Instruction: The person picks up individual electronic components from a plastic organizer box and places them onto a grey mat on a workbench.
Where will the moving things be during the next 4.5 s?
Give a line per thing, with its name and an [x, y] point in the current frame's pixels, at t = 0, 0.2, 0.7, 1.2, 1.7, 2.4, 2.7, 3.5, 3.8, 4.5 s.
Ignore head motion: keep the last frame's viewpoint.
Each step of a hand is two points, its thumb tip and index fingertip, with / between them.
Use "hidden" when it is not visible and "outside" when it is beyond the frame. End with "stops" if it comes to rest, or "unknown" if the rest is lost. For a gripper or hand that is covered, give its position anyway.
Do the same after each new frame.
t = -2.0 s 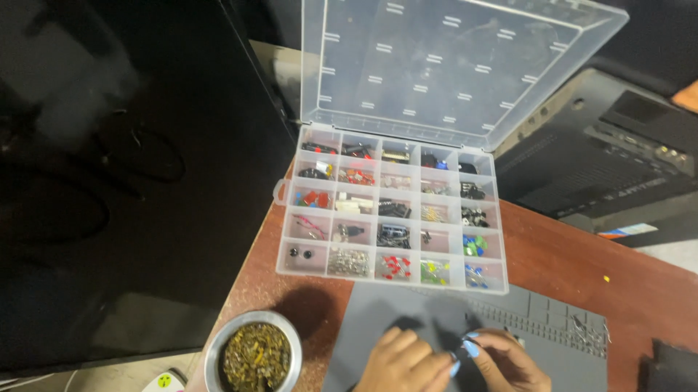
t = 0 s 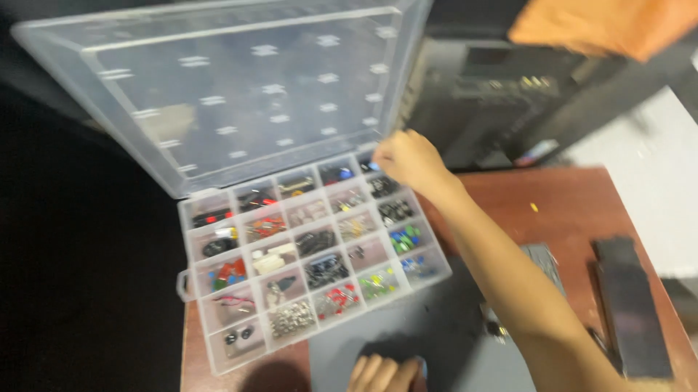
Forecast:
small black capacitor: hidden hidden [469, 309] [469, 309] [450, 318] hidden hidden hidden hidden hidden
black capacitor with silver top: hidden [463, 321] [463, 321] [463, 321] [463, 321] [463, 321] [463, 321] [463, 321] [442, 340] [447, 348]
left hand: [418, 366]/[418, 366] [420, 361]/[417, 357] [424, 342]/[424, 343] [432, 346]/[439, 342] [439, 318]/[439, 314] [317, 277]/[331, 255] [309, 270]/[317, 245] [402, 359]/[403, 350] [404, 360]/[407, 356] [408, 366]/[411, 358]
right hand: [387, 157]/[377, 164] [397, 155]/[384, 168] [479, 244]/[474, 249] [480, 338]/[480, 354] [474, 334]/[470, 321] [469, 332]/[463, 324] [479, 333]/[473, 326] [452, 343]/[457, 331] [445, 354]/[445, 341] [451, 356]/[452, 340]

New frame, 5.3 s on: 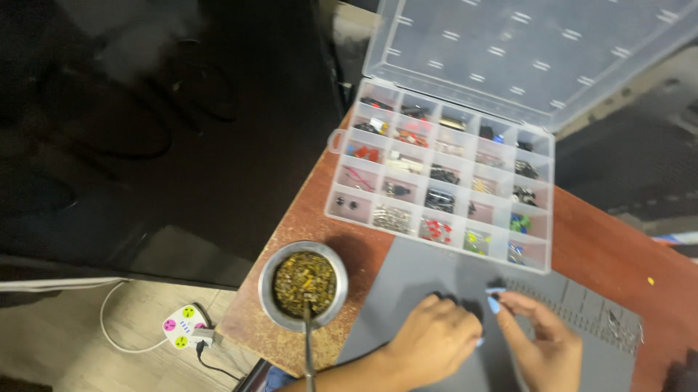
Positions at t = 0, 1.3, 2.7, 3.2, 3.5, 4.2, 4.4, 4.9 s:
black capacitor with silver top: [494, 293] [454, 219] hidden hidden hidden hidden hidden hidden
metal rotary potentiometer: [565, 328] [565, 328] [565, 328] [542, 340] [506, 345] [496, 339] [500, 338] [484, 327]
left hand: [480, 340]/[471, 335] [476, 352]/[471, 353] [476, 328]/[469, 328] [477, 329]/[472, 330] [495, 352]/[489, 330] [481, 332]/[478, 331] [479, 331]/[471, 333] [464, 317]/[449, 334]
right hand: [498, 307]/[504, 294] [467, 227]/[459, 217] [526, 342]/[545, 333] [524, 348]/[535, 336] [508, 355]/[505, 339] [484, 352]/[485, 333] [492, 349]/[488, 330] [484, 339]/[480, 323]

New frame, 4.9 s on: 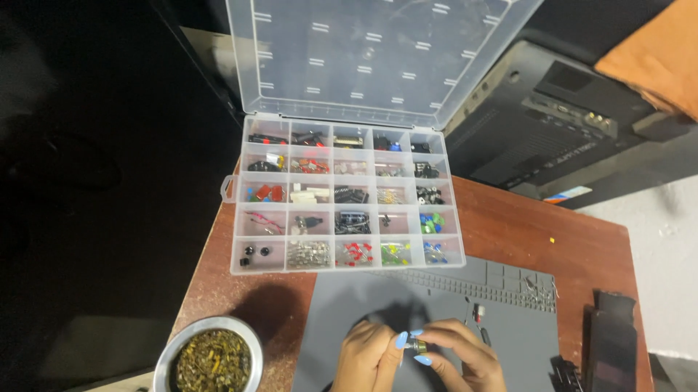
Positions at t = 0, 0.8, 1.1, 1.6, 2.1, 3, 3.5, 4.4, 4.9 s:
metal rotary potentiometer: [418, 345] [379, 172] [384, 179] stops
red and silver toggle switch: [479, 313] [479, 313] [479, 313] [479, 313] [481, 325] [427, 361] [397, 286] hidden hidden
left hand: [398, 339]/[392, 359] [405, 353]/[397, 361] [405, 355]/[395, 358] [408, 352]/[394, 366] [412, 351]/[396, 369] [424, 378]/[426, 357] [409, 360]/[402, 333] [410, 362]/[412, 360] [404, 353]/[408, 347]
right hand: [423, 355]/[416, 339] [380, 174]/[385, 168] [389, 171]/[394, 173] [491, 296]/[486, 290] [471, 330]/[477, 321] [428, 363]/[432, 346] [405, 295]/[401, 286] [429, 215]/[414, 207] [480, 353]/[483, 337]

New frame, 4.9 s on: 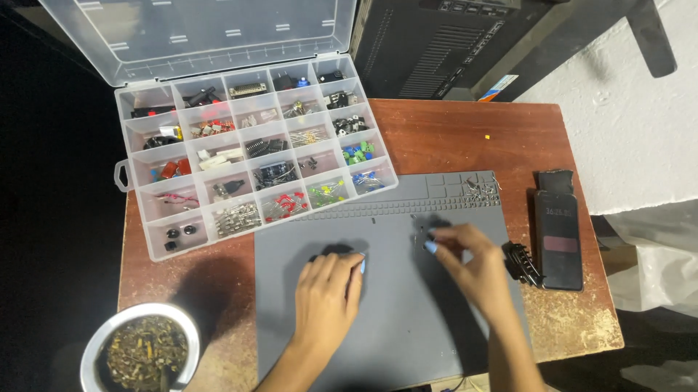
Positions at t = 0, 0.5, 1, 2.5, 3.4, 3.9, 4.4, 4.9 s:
black oblong component with leads: [430, 235] hidden hidden [435, 247] [399, 264] [272, 144] [273, 144] hidden
left hand: [356, 267]/[360, 261] [375, 232]/[369, 219] [357, 238]/[367, 230] [327, 214]/[330, 198] [391, 267]/[396, 256] [263, 153]/[270, 140] [262, 155]/[269, 139] [301, 191]/[306, 176]
right hand: [433, 249]/[432, 234] [429, 256]/[429, 251] [433, 259]/[431, 254] [439, 256]/[441, 245] [420, 286]/[426, 265] [460, 243]/[452, 235] [426, 255]/[432, 237] [420, 236]/[427, 240]

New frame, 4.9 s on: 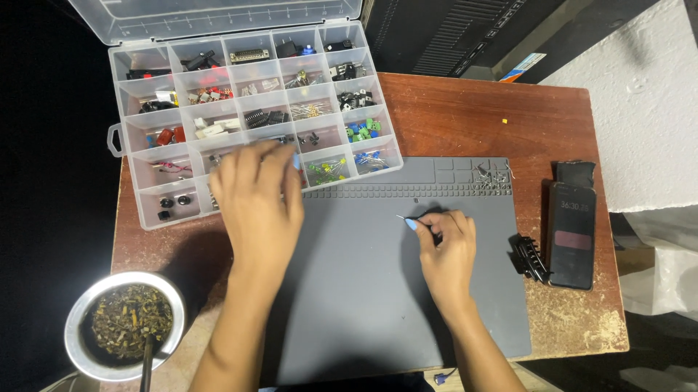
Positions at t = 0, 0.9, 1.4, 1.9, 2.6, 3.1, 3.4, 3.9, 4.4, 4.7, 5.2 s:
diode with wire leads: [406, 219] [390, 234] [386, 261] [384, 283] [382, 297] [358, 288] [372, 294] [370, 295] [370, 305] [373, 309] [365, 312]
left hand: [290, 167]/[294, 152] [381, 241]/[385, 232] [378, 254]/[385, 256] [377, 283]/[383, 279] [364, 291]/[387, 298] [342, 289]/[367, 292] [354, 288]/[375, 297] [347, 296]/[376, 297] [368, 319]/[386, 299] [370, 317]/[383, 305] [381, 313]/[375, 303]
right hand: [415, 222]/[422, 227] [405, 232]/[409, 234] [420, 262]/[422, 238] [406, 282]/[400, 276] [405, 293]/[403, 301] [427, 296]/[439, 282] [413, 304]/[403, 292] [417, 294]/[410, 294] [407, 300]/[399, 301] [413, 304]/[409, 304] [402, 327]/[399, 287]

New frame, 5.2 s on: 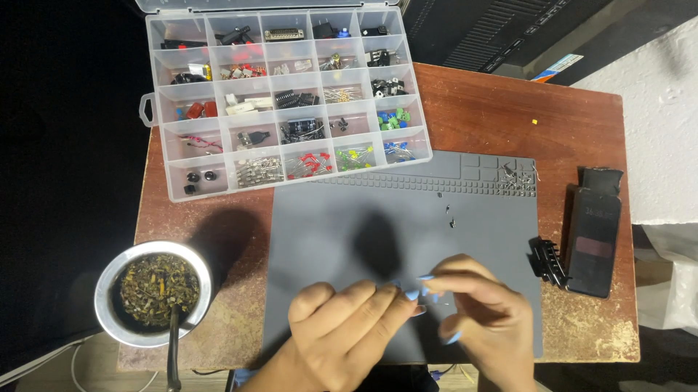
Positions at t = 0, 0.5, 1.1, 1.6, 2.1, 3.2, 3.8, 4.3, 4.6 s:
diode with wire leads: [422, 306] [422, 308] [423, 299] [424, 310] [426, 300] [336, 94] hidden hidden hidden
small black transistor: [440, 195] [440, 195] [440, 195] [440, 195] [440, 195] [440, 195] [442, 203] [398, 183] [307, 143]
left hand: [412, 308]/[406, 297] [405, 315]/[408, 299] [412, 309]/[414, 282] [387, 315]/[407, 306] [397, 319]/[407, 288] [345, 99]/[329, 95] [386, 206]/[384, 204] [386, 240]/[380, 240] [393, 250]/[379, 256]
right hand: [425, 324]/[425, 283] [426, 307]/[425, 307] [432, 301]/[432, 297] [438, 311]/[434, 304] [445, 304]/[442, 302] [461, 216]/[465, 203] [445, 211]/[446, 208] [413, 192]/[414, 184] [334, 148]/[339, 145]

